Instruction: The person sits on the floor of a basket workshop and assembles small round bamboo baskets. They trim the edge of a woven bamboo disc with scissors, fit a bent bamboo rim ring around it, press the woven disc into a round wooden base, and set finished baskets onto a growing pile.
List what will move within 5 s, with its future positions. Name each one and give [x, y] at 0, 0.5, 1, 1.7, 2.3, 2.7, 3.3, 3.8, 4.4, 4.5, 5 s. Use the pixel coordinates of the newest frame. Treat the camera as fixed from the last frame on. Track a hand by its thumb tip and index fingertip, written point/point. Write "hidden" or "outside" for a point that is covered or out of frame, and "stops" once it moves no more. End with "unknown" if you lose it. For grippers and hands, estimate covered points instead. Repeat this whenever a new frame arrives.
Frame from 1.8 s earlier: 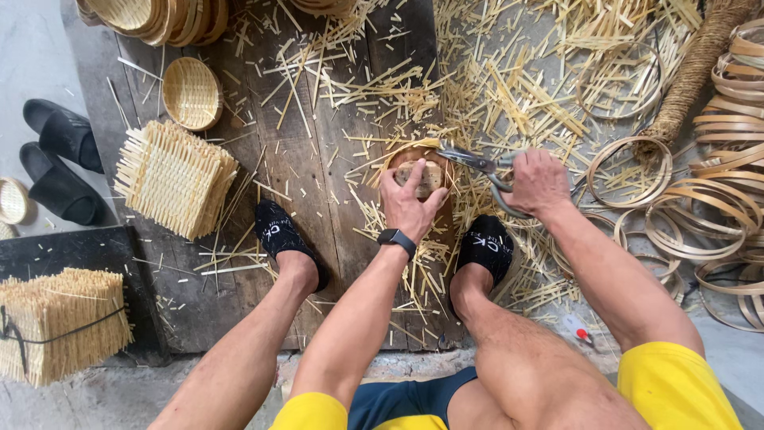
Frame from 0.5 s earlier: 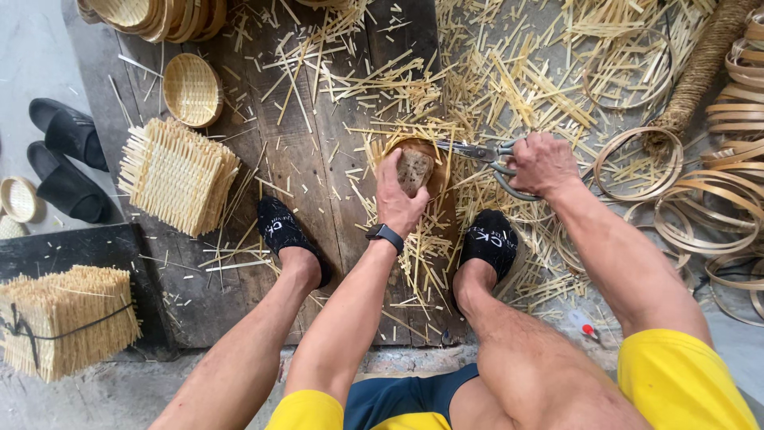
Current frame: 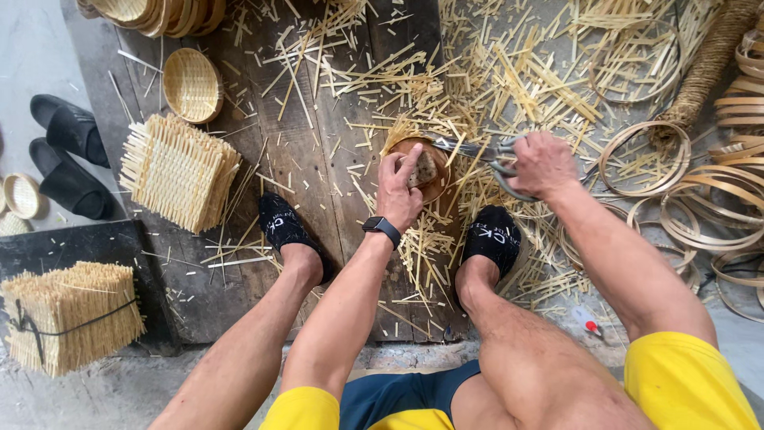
large metal scissors: [487, 154] [478, 154] [476, 159] [482, 155] [526, 111] [537, 99] stops
round wooden mold with block handle: [421, 167] [416, 174] [424, 179] [419, 174] [422, 170] [429, 184] [429, 169] [424, 170] [439, 181] [438, 178] [442, 191]
small round woven bamboo basket: [415, 160] [415, 165] [420, 170] [417, 169] [420, 170] [427, 175] [429, 174] [424, 173] [426, 163] [425, 160] [396, 176]
left hand: [407, 191]/[422, 146] [436, 187]/[414, 148] [433, 197]/[418, 154] [427, 201]/[431, 158] [423, 175]/[416, 147] [417, 150]/[415, 143] [395, 164]/[402, 159] [401, 180]/[410, 178] [420, 160]/[415, 152] [419, 154]/[416, 146] [375, 134]/[380, 167]
right hand: [499, 166]/[524, 151] [491, 169]/[517, 154] [486, 170]/[514, 151] [506, 156]/[521, 156] [509, 142]/[548, 144] [459, 161]/[463, 148] [452, 172]/[452, 176] [446, 177]/[447, 183] [422, 191]/[431, 178] [423, 185]/[429, 179] [451, 195]/[442, 182]

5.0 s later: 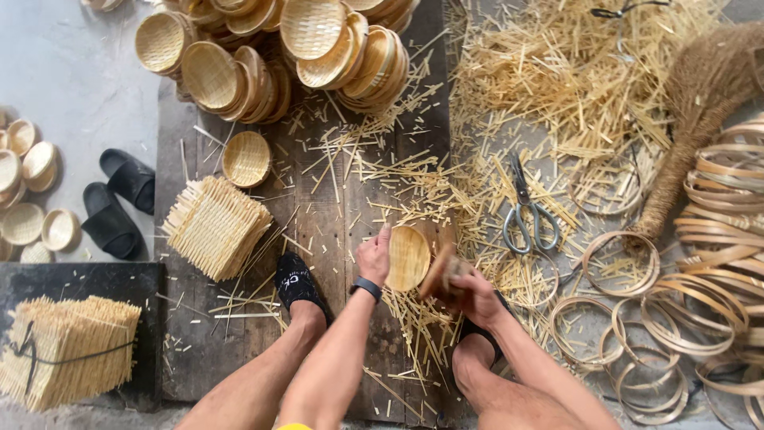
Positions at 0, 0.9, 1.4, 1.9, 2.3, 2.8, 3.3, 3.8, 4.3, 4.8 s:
round wooden mold with block handle: [444, 275] [425, 264] [420, 263] [420, 263] [420, 263] [420, 263] [420, 263] [420, 263] hidden hidden
small round woven bamboo basket: [405, 258] outside stops
woven bamboo mat: [215, 227] [215, 227] [215, 227] [215, 227] [212, 228] [216, 225] [236, 222] [182, 166] [422, 261] [421, 256]
left hand: [390, 221]/[390, 249] [410, 247]/[417, 250] [279, 236]/[254, 214] [241, 243]/[216, 236] [236, 256]/[212, 238] [201, 241]/[200, 229] [227, 231]/[220, 217] [190, 191]/[193, 175] [417, 306]/[421, 271] [394, 257]/[385, 249]
right hand: [452, 279]/[444, 268] [449, 254]/[431, 252] [434, 275]/[434, 275] [440, 284]/[435, 287] [448, 280]/[439, 285] [450, 277]/[441, 280] [451, 274]/[443, 276] [456, 270]/[449, 276] [445, 262]/[449, 255] [442, 255]/[449, 247]

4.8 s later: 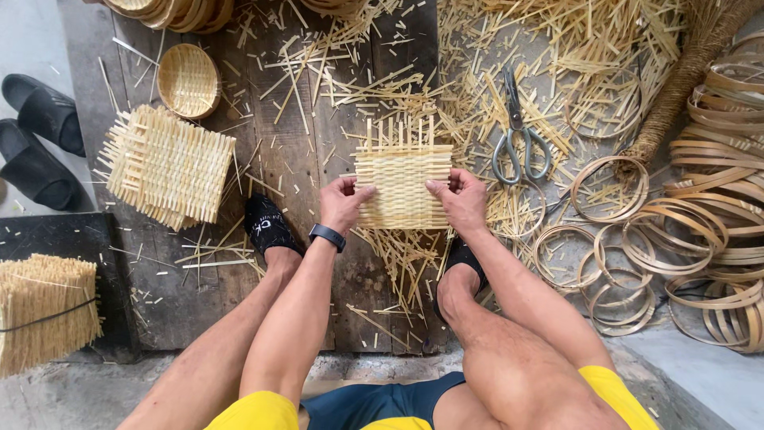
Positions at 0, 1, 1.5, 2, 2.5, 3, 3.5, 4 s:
bamboo rim ring: hidden hidden [534, 197] [444, 289] [421, 246] [398, 182] [398, 174] [406, 178]
left hand: [374, 187]/[364, 179] [379, 199]/[368, 184] [489, 206]/[513, 194] [404, 151]/[426, 216] [335, 120]/[370, 186] [333, 120]/[333, 144] [347, 120]/[349, 146] [369, 167]/[368, 160]
right hand: [425, 180]/[432, 172] [580, 214]/[589, 215] [549, 197]/[568, 177] [430, 232]/[431, 218] [386, 194]/[397, 182] [441, 108]/[410, 137] [441, 125]/[427, 145] [434, 162]/[439, 159]

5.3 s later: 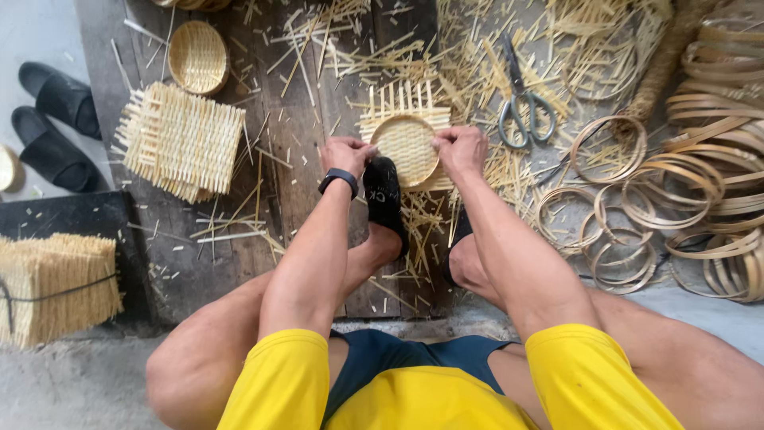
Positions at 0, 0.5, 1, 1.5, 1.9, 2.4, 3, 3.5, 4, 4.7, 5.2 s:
woven bamboo mat: [406, 143] [407, 143] [429, 157] [416, 164] [416, 170] [416, 168] [415, 164] [411, 170] [415, 173] [423, 173] [414, 173]
bamboo rim ring: [405, 150] [403, 151] [404, 162] [396, 165] [396, 173] [398, 173] [395, 166] [395, 170] [395, 166] [396, 166] [393, 178]
left hand: [376, 144]/[370, 142] [381, 143]/[367, 141] [399, 135]/[400, 119] [395, 136]/[400, 121] [397, 133]/[399, 126] [400, 130]/[397, 127] [398, 124]/[392, 124] [402, 125]/[400, 126] [405, 144]/[400, 118] [395, 185]/[396, 164] [409, 192]/[397, 164]
right hand: [433, 138]/[434, 134] [433, 136]/[436, 135] [419, 160]/[423, 167] [393, 189]/[395, 204] [387, 196]/[395, 205] [391, 196]/[396, 202] [404, 163]/[407, 177] [409, 138]/[425, 158] [433, 124]/[439, 143] [505, 150]/[507, 151] [493, 169]/[527, 151]

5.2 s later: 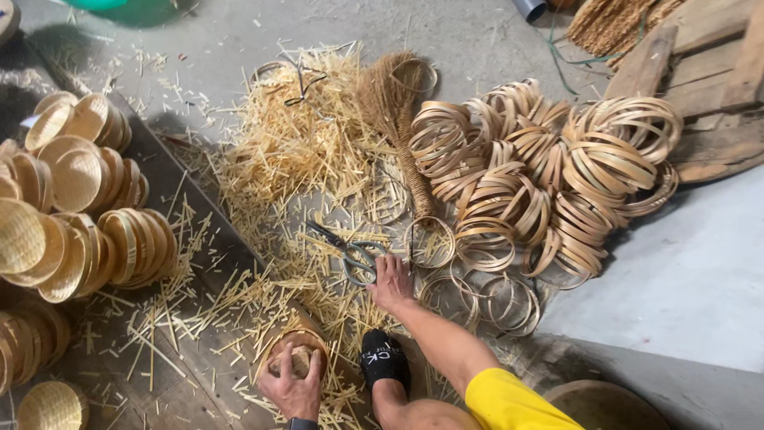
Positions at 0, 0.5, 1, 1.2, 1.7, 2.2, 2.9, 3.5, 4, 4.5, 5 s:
large metal scissors: [346, 250] [346, 245] [353, 265] [364, 282] [323, 287] [325, 288] [330, 285] [327, 290] [328, 293] [335, 293] [324, 295]
round wooden mold with block handle: [297, 360] [292, 344] [276, 327] [277, 323] [283, 321] [287, 323] [288, 324] [283, 331] stops
woven bamboo mat: [294, 351] [292, 336] [276, 320] [277, 316] [285, 313] [289, 316] [290, 321] [287, 325] stops
bamboo rim ring: [296, 357] [295, 341] [278, 325] [280, 321] [287, 318] [292, 321] [292, 324] [289, 327] stops
left hand: [318, 358]/[292, 344] [314, 345]/[297, 328] [306, 333]/[284, 319] [304, 324]/[285, 308] [310, 327]/[277, 312] [307, 334]/[286, 308] [299, 343]/[280, 309] [309, 330]/[266, 329] [311, 339]/[267, 324] [315, 342]/[276, 319] [321, 341]/[288, 312]
right hand: [367, 290]/[380, 262] [361, 282]/[374, 252] [368, 297]/[375, 278] [373, 303]/[392, 287] [358, 298]/[365, 269] [360, 283]/[365, 270] [354, 284]/[365, 267] [358, 296]/[362, 270] [361, 285]/[365, 277] [362, 298]/[370, 274] [357, 291]/[364, 277]

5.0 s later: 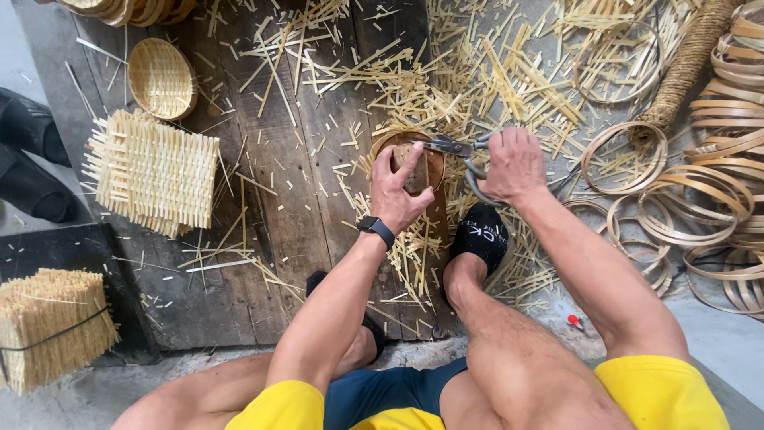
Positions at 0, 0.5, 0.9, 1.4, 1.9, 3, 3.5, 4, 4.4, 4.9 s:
large metal scissors: [463, 149] [469, 151] [461, 149] [468, 164] [472, 154] [509, 125] [533, 132] stops
round wooden mold with block handle: [409, 165] [411, 166] [410, 168] [408, 172] [413, 174] [417, 188] [417, 188] [416, 187] [412, 186] [409, 187]
woven bamboo mat: [407, 160] [408, 160] [406, 164] [407, 169] [411, 170] [417, 175] [417, 190] [413, 188] [410, 186] [406, 188]
bamboo rim ring: [407, 164] [407, 166] [407, 168] [407, 170] [411, 172] [417, 175] [417, 190] [413, 188] [410, 186] [406, 188]
left hand: [427, 191]/[419, 142] [410, 191]/[410, 144] [402, 195]/[418, 152] [432, 186]/[421, 155] [417, 201]/[431, 175] [418, 186]/[400, 140] [407, 162]/[404, 155] [381, 184]/[387, 183] [385, 194]/[386, 189] [384, 200]/[380, 189]
right hand: [487, 163]/[506, 155] [492, 163]/[507, 156] [486, 161]/[500, 151] [482, 175]/[500, 167] [494, 161]/[509, 154] [500, 155]/[536, 144] [431, 179]/[437, 170] [439, 186]/[440, 189] [435, 185]/[436, 188] [437, 190]/[436, 197]

